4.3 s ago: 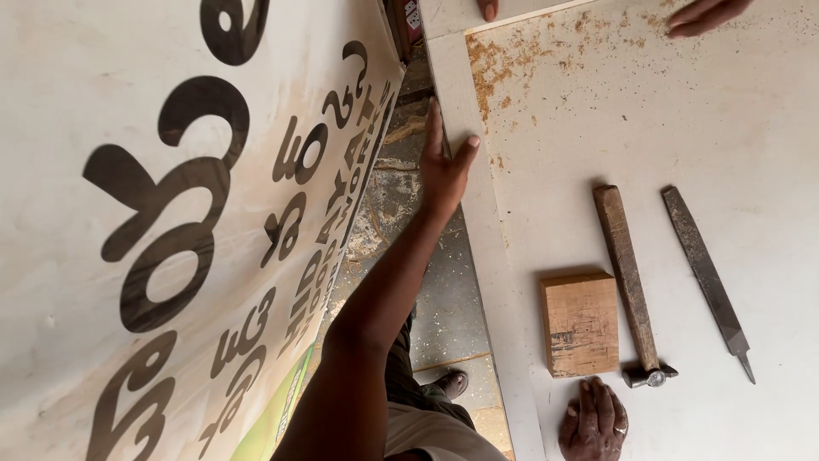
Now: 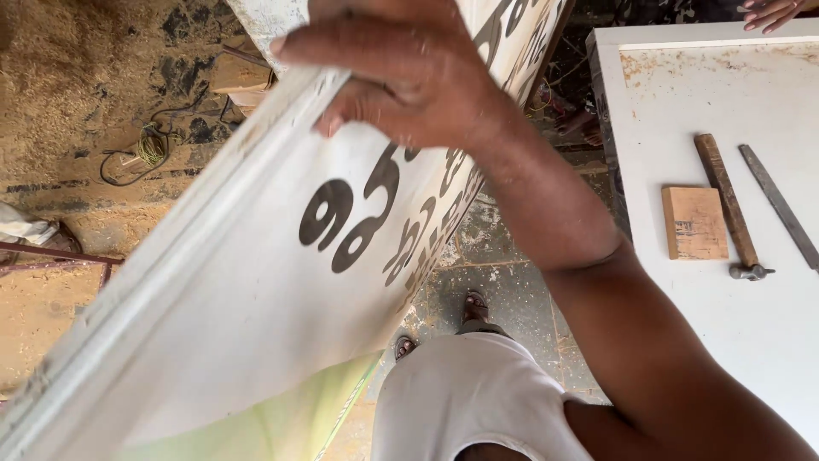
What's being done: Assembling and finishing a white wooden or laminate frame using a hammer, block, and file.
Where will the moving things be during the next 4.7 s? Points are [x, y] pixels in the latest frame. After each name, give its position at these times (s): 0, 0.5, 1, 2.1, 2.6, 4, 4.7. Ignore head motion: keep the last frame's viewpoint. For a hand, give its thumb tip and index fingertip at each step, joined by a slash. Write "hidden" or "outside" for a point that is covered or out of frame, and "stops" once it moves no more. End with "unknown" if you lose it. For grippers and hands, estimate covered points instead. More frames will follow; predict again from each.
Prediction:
white printed banner signboard: [307, 256] [332, 186] [350, 133] hidden outside stops
rectangular wooden block: [695, 223] [695, 223] [695, 223] [695, 223] [691, 219] [600, 158] [599, 160]
large white framed panel: [729, 218] [729, 218] [729, 218] [729, 218] [729, 218] outside outside

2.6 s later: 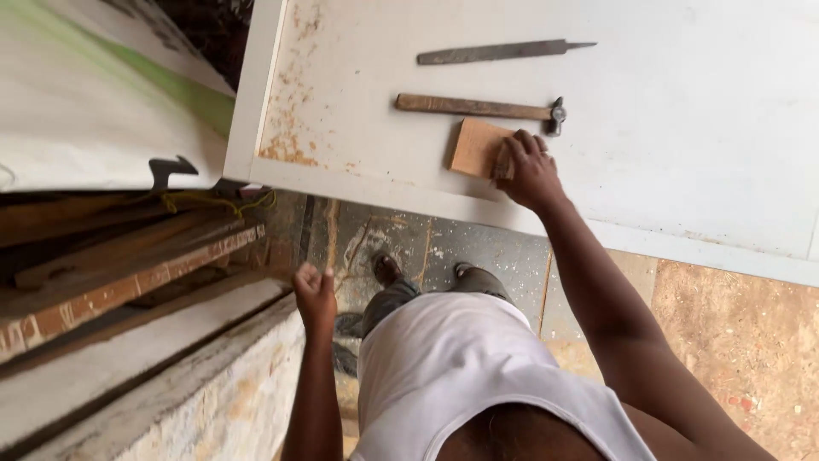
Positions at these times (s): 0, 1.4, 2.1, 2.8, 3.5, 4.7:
rectangular wooden block: [484, 150] [378, 192] [379, 192] [383, 264] [306, 217] [304, 248]
wooden-handled hammer: [480, 109] [480, 109] [480, 109] [480, 109] [540, 177] [445, 275]
large white framed panel: [576, 115] [627, 47] [617, 63] [443, 116] stops
left hand: [325, 266]/[304, 261] [347, 195]/[348, 187] [349, 201]/[348, 191] [347, 277]/[347, 270] [270, 208]/[281, 203] [262, 242]/[268, 237]
right hand: [498, 185]/[509, 133] [673, 228]/[635, 228] [675, 227]/[640, 228] [573, 138]/[571, 118] [562, 140]/[577, 117] [475, 293]/[478, 274]

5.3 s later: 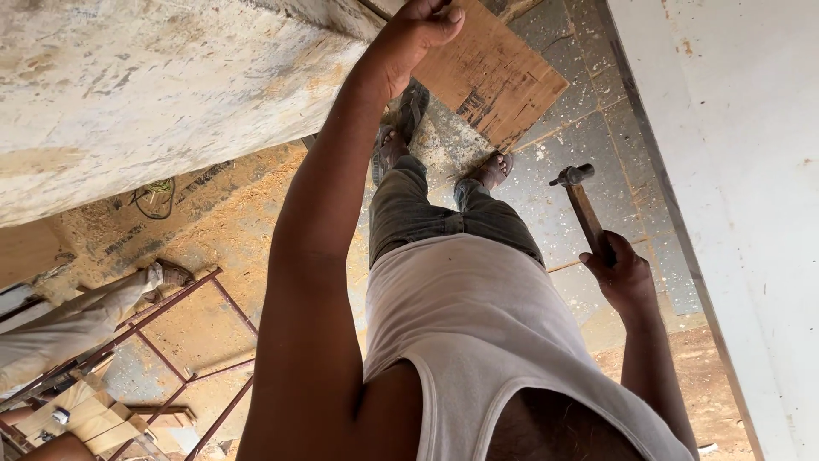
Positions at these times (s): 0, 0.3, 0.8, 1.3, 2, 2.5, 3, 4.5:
rectangular wooden block: [490, 74] [493, 67] [513, 21] outside [559, 2] outside outside outside
wooden-handled hammer: [590, 224] [589, 220] [579, 196] [498, 181] [504, 80] [493, 96] [505, 71] [501, 103]
left hand: [460, 25]/[459, 23] [457, 12]/[457, 13] outside outside outside outside outside outside
right hand: [582, 258]/[604, 239] [581, 253]/[601, 238] [561, 246]/[589, 228] [489, 221]/[509, 227] [500, 127]/[526, 127] [488, 134]/[515, 139] [504, 115]/[536, 121] [494, 119]/[524, 127]

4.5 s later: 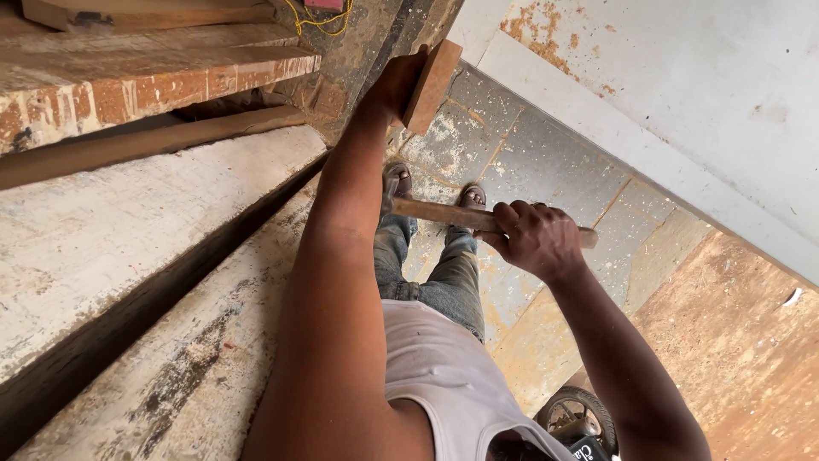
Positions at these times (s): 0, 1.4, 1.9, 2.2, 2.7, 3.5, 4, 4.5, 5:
rectangular wooden block: [431, 87] [476, 95] [465, 92] [469, 95] [473, 96] [483, 107] [489, 108] [496, 117] [507, 129]
wooden-handled hammer: [486, 220] [497, 218] [503, 193] [504, 198] [509, 207] [522, 207] [533, 210] [524, 239] [542, 252]
left hand: [423, 46]/[439, 69] [450, 50]/[470, 75] [443, 45]/[461, 72] [437, 49]/[452, 75] [446, 47]/[458, 71] [457, 65]/[458, 77] [458, 68]/[463, 77] [469, 64]/[473, 81] [482, 74]/[478, 86]
right hand: [481, 226]/[510, 216] [492, 232]/[520, 223] [495, 219]/[526, 214] [499, 217]/[528, 215] [502, 226]/[530, 225] [516, 220]/[542, 219] [520, 230]/[546, 230] [525, 245]/[553, 244] [539, 254]/[566, 255]

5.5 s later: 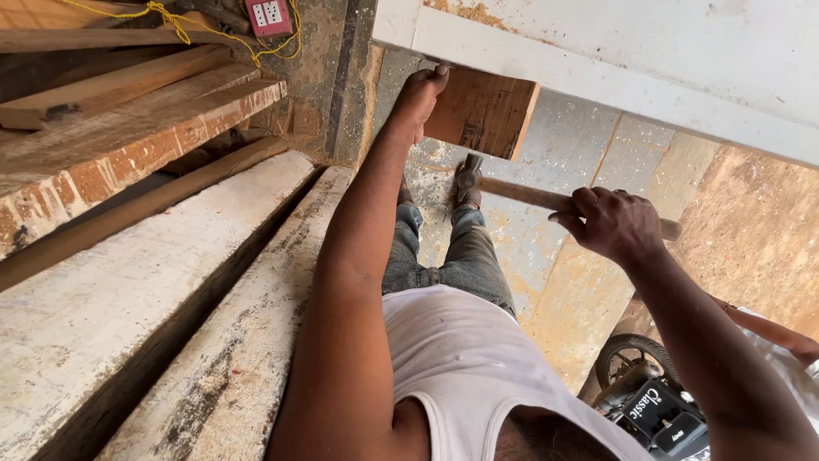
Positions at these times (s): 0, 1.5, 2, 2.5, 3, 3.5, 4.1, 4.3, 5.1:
rectangular wooden block: [480, 113] [508, 128] [532, 132] [559, 131] [591, 138] [611, 146] [643, 156] [654, 162] [682, 169]
wooden-handled hammer: [566, 205] [589, 223] [601, 245] [643, 237] [682, 229] [715, 232] [757, 243] [740, 269] [757, 271]
left hand: [446, 66]/[440, 78] [478, 92]/[478, 92] [504, 97]/[503, 97] [528, 97]/[528, 98] [563, 109]/[561, 110] [588, 116]/[585, 118] [621, 129]/[616, 127] [627, 135]/[623, 132] [666, 134]/[660, 133]
right hand: [554, 218]/[583, 213] [572, 240]/[600, 229] [596, 246]/[622, 235] [630, 242]/[657, 238] [661, 247]/[683, 243] [686, 264]/[702, 250] [723, 266]/[746, 260] [729, 276]/[749, 268] [758, 264]/[776, 263]

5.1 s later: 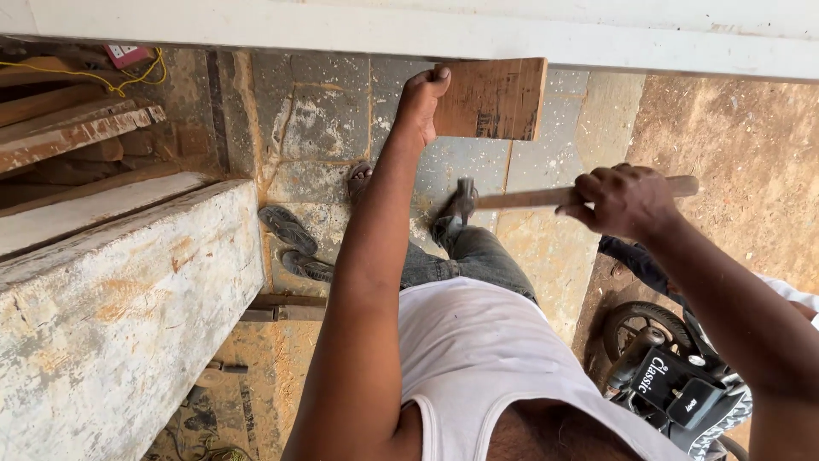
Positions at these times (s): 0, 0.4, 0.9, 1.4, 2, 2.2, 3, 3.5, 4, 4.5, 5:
rectangular wooden block: [489, 99] [511, 96] [551, 94] [575, 97] [615, 101] [629, 102] [693, 98] [714, 89] [729, 102] [761, 107] [789, 101]
wooden-handled hammer: [576, 196] [609, 183] [634, 201] [662, 198] [707, 209] [748, 184] outside outside outside outside outside
left hand: [451, 63]/[455, 64] [474, 68]/[476, 71] [515, 67]/[515, 68] [549, 71]/[548, 73] [583, 79]/[579, 76] [598, 74]/[595, 73] [661, 76]/[650, 73] [686, 72]/[674, 70] [711, 72]/[693, 70] [729, 80]/[719, 80] [766, 83]/[749, 80]
right hand: [570, 188]/[598, 183] [593, 208]/[618, 190] [633, 198]/[654, 185] [664, 200]/[686, 189] [712, 200]/[730, 191] [737, 185]/[764, 181] [802, 186]/outside outside outside outside outside

